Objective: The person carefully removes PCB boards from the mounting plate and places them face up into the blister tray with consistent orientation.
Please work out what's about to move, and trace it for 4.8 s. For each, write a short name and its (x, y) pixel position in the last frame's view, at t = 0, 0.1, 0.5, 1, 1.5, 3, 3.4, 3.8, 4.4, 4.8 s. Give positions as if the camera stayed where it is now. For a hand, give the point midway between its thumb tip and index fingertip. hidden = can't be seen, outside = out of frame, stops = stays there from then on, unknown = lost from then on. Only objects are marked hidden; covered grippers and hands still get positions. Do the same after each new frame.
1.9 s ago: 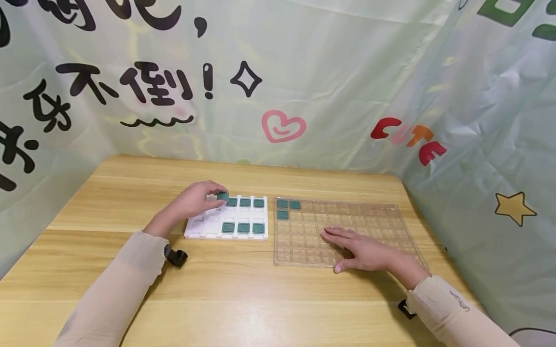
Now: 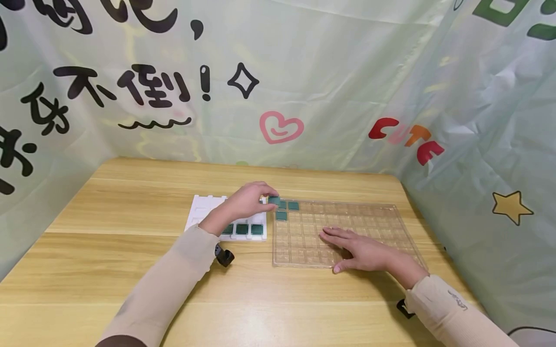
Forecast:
small green square PCB: (274, 200) (277, 201) (282, 204) (290, 205) (294, 209) (295, 217) stops
left hand: (282, 203) (285, 204) (291, 207) (300, 208) (304, 213) (303, 216) (297, 215) (291, 214) (277, 211) (265, 209)

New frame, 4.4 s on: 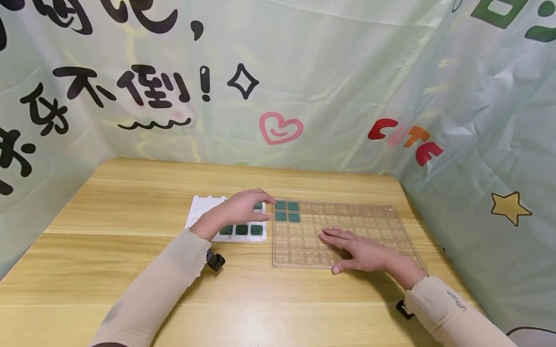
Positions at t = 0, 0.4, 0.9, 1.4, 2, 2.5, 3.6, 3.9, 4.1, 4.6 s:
left hand: (277, 212) (264, 209) (253, 206) (242, 205) (237, 204) stops

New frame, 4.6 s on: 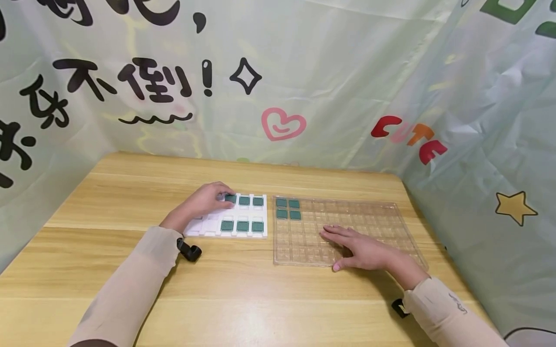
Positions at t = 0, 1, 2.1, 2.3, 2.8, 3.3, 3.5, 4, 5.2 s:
small green square PCB: (230, 198) (240, 196) (267, 205) (273, 207) (281, 214) (284, 222) (284, 222) stops
left hand: (238, 200) (248, 200) (275, 208) (281, 210) (290, 217) (293, 225) (293, 227) (292, 228) (285, 228)

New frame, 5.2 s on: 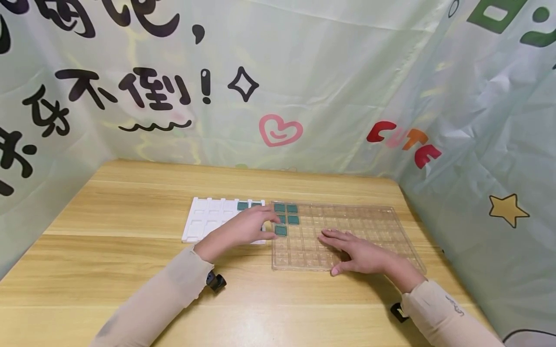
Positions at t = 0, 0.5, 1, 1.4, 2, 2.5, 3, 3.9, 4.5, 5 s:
left hand: (283, 232) (274, 232) (264, 231) (252, 230) (238, 233) (234, 233) stops

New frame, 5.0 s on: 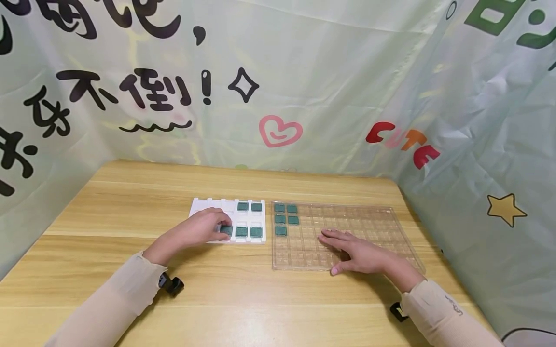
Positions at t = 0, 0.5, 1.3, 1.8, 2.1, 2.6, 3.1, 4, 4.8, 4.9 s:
small green square PCB: (226, 230) (228, 228) (236, 223) (248, 220) (257, 219) (272, 219) (284, 220) (294, 225) stops
left hand: (233, 234) (235, 233) (245, 228) (256, 225) (265, 224) (281, 223) (294, 224) (304, 229) (304, 233) (304, 234)

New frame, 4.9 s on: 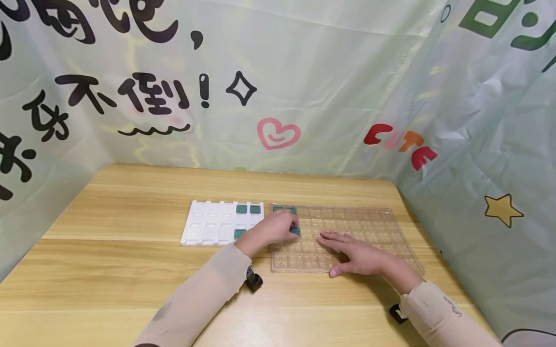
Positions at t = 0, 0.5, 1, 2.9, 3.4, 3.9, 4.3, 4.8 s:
left hand: (303, 236) (303, 235) (300, 229) (253, 208) (251, 206) stops

